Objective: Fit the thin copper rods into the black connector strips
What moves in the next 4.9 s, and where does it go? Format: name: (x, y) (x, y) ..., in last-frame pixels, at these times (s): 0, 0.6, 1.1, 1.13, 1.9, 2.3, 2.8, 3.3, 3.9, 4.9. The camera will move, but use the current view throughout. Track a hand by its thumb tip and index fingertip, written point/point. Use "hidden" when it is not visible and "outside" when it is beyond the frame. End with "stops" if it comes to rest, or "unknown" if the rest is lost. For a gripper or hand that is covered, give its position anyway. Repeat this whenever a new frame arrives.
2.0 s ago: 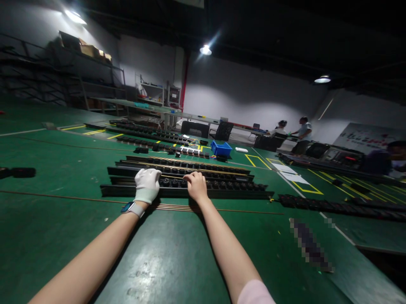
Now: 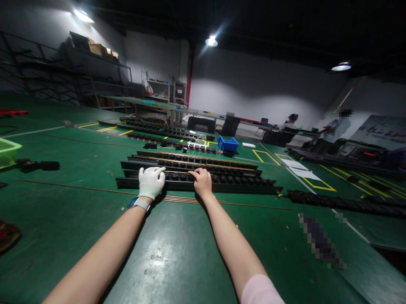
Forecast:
left hand: (163, 172)/(166, 170) (173, 176)/(175, 169) (175, 177)/(175, 171) stops
right hand: (197, 177)/(189, 172) (197, 177)/(190, 172) (193, 180)/(188, 170) (191, 180)/(187, 169) (185, 184)/(183, 169) (189, 185)/(185, 169) (198, 185)/(192, 170) (206, 186)/(198, 170) (214, 187)/(206, 171) (214, 198)/(212, 197)

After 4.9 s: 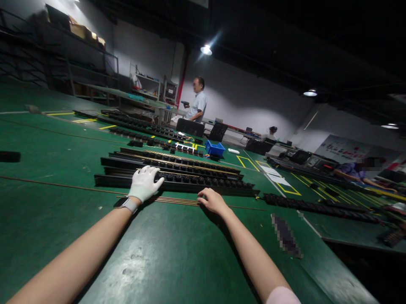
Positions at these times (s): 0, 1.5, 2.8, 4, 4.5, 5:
thin copper rod: (178, 200) (175, 177) (172, 175) stops
left hand: (163, 178)/(160, 171) (164, 177)/(159, 173) (150, 170)/(146, 174) stops
right hand: (199, 200)/(197, 198) (252, 183)/(249, 187) (250, 186)/(248, 188) (230, 182)/(227, 182) (225, 179)/(221, 172) (184, 186)/(188, 171)

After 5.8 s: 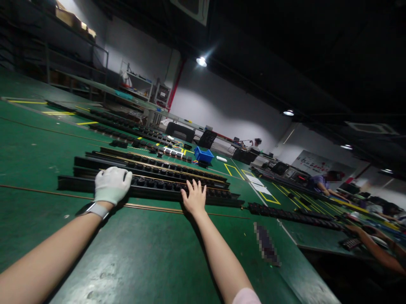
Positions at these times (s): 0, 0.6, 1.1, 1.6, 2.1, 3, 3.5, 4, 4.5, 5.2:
thin copper rod: hidden hidden (157, 209) (156, 208) (161, 194) (164, 181) stops
left hand: (131, 173)/(126, 180) (131, 173)/(127, 179) (131, 173)/(130, 176) (131, 173)/(130, 176) (109, 169)/(117, 168) (98, 166)/(111, 164) (100, 166)/(106, 164) (104, 169)/(110, 165) stops
right hand: (182, 190)/(187, 181) (183, 190)/(187, 181) (173, 207)/(173, 205) (179, 210)/(175, 212) (180, 198)/(176, 197) (180, 187)/(175, 185) (178, 184)/(172, 183) stops

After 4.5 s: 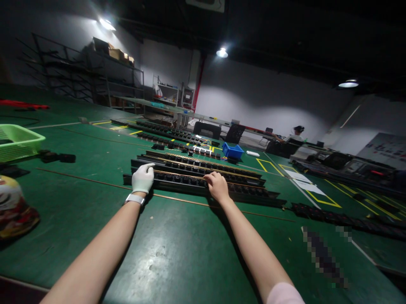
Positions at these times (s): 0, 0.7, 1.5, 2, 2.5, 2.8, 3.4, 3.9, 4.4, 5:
left hand: (150, 168)/(154, 165) (151, 168)/(155, 165) (151, 169)/(155, 166) (166, 175)/(166, 165) (170, 176)/(170, 166) (172, 178)/(172, 168) (178, 182)/(177, 170) (180, 185)/(177, 171) stops
right hand: (208, 180)/(204, 179) (207, 181)/(201, 179) (195, 184)/(194, 174) (193, 185)/(192, 175) (193, 185)/(192, 175) (194, 185)/(192, 175) (193, 184)/(193, 175) (180, 182)/(184, 172) (191, 183)/(194, 173) (224, 187)/(222, 181)

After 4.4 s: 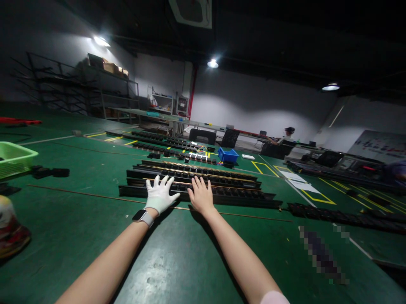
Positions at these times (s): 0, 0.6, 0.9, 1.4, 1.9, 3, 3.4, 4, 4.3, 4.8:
thin copper rod: hidden hidden hidden hidden (187, 209) (192, 206) (189, 183) stops
right hand: (188, 190)/(190, 179) (220, 191)/(218, 186) (219, 194)/(215, 188) (218, 195)/(214, 191) (211, 211)/(206, 213) (230, 204)/(229, 203) (265, 190)/(261, 184) (252, 187)/(248, 184) (249, 190)/(243, 186) (245, 189)/(241, 188)

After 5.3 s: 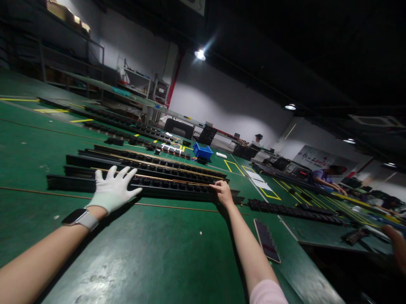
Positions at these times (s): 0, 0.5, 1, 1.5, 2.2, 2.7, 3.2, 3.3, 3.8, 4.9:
right hand: (216, 188)/(209, 186) (216, 191)/(207, 185) (216, 192)/(207, 185) (217, 193)/(208, 184) (216, 193)/(209, 184) (191, 191)/(186, 183) (187, 192)/(181, 182) (186, 192)/(179, 181) (200, 188)/(196, 185) (193, 184)/(189, 184)

